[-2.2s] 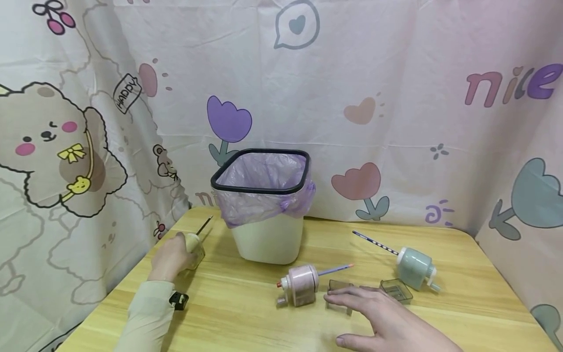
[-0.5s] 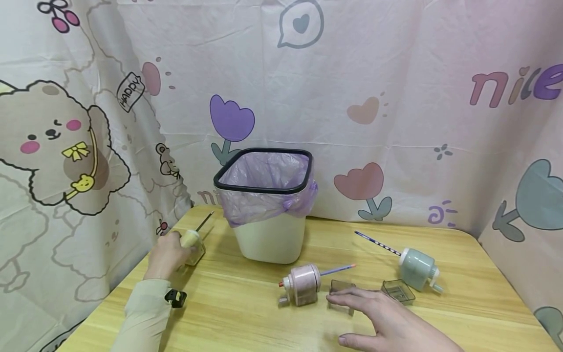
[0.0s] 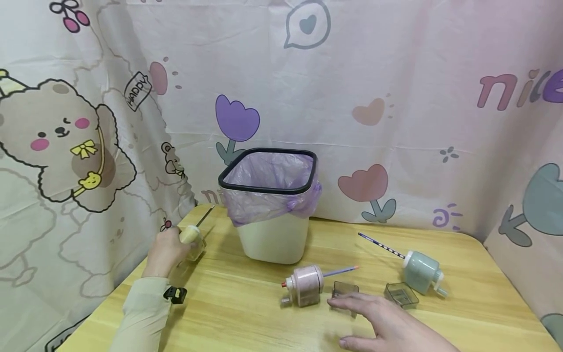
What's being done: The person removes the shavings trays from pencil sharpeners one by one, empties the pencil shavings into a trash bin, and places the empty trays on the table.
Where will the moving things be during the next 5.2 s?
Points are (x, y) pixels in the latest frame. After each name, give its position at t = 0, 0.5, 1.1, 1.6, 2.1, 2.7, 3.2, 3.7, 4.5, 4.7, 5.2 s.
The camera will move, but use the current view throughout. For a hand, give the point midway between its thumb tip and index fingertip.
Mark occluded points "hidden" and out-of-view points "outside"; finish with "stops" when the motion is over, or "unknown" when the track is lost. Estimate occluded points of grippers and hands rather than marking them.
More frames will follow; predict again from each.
yellow pencil sharpener with pencil: (190, 239) (188, 234) (179, 230) (172, 226) (168, 220) (166, 214) (166, 212) (170, 212) (183, 215) (188, 217) (202, 224)
clear yellowish shavings tray: (198, 249) (196, 242) (189, 238) (184, 235) (181, 228) (180, 223) (182, 221) (187, 220) (200, 225) (206, 226) (219, 233)
left hand: (179, 243) (178, 240) (170, 235) (164, 231) (159, 224) (157, 217) (159, 214) (164, 213) (178, 216) (184, 217) (198, 224)
right hand: (328, 324) (328, 324) (328, 319) (322, 311) (318, 307) (314, 302) (311, 300) (309, 295) (306, 291) stops

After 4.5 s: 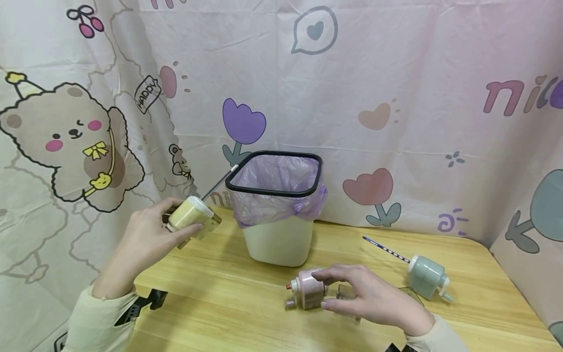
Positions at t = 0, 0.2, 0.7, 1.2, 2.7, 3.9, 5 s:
yellow pencil sharpener with pencil: (191, 216) (196, 218) (209, 224) (221, 231) (271, 266) (279, 267) (275, 268)
clear yellowish shavings tray: (208, 226) (213, 227) (226, 234) (236, 242) (284, 284) (287, 288) (284, 291)
left hand: (187, 217) (192, 218) (206, 225) (218, 233) (271, 272) (277, 273) (272, 275)
right hand: (312, 292) (311, 291) (311, 289) (306, 286) (292, 276) (284, 279) (282, 285)

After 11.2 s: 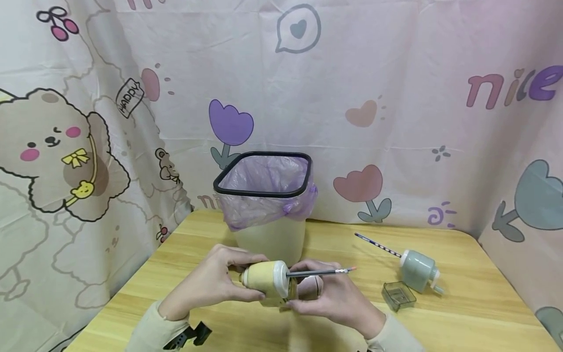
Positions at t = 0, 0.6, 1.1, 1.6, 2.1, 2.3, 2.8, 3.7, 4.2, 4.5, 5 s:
yellow pencil sharpener with pencil: (267, 279) (265, 279) (263, 279) (250, 274) (244, 272) (240, 272) (236, 273) (234, 284) stops
clear yellowish shavings tray: (284, 295) (284, 295) (285, 293) (288, 284) (298, 282) (300, 282) (302, 282) (306, 279) stops
left hand: (262, 284) (260, 285) (259, 283) (244, 278) (237, 275) (234, 274) (231, 275) (230, 286) stops
right hand: (280, 295) (280, 295) (281, 294) (292, 289) (301, 289) (303, 288) (306, 288) (310, 283) (310, 283) unknown

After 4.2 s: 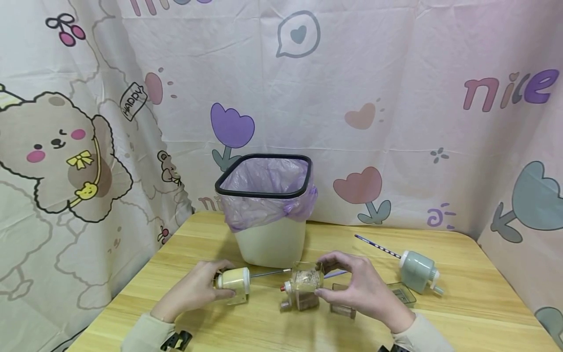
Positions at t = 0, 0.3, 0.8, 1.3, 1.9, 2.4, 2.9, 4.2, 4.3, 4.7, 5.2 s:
clear yellowish shavings tray: (307, 278) (307, 278) (306, 278) (308, 276) (315, 258) (327, 226) (330, 198) (317, 168) (315, 168) (308, 165) (294, 164)
left hand: (229, 286) (229, 285) (228, 289) (227, 285) (212, 230) (202, 195) (211, 188) stops

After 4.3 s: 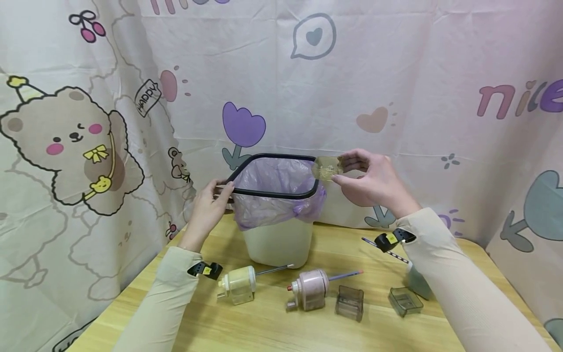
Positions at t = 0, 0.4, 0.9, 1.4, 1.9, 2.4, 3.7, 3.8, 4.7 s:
clear yellowish shavings tray: (327, 169) (320, 166) (307, 165) (300, 166) stops
right hand: (331, 168) (324, 166) (309, 165) (300, 166) (295, 167) (293, 169) (292, 166) (292, 167) (297, 169)

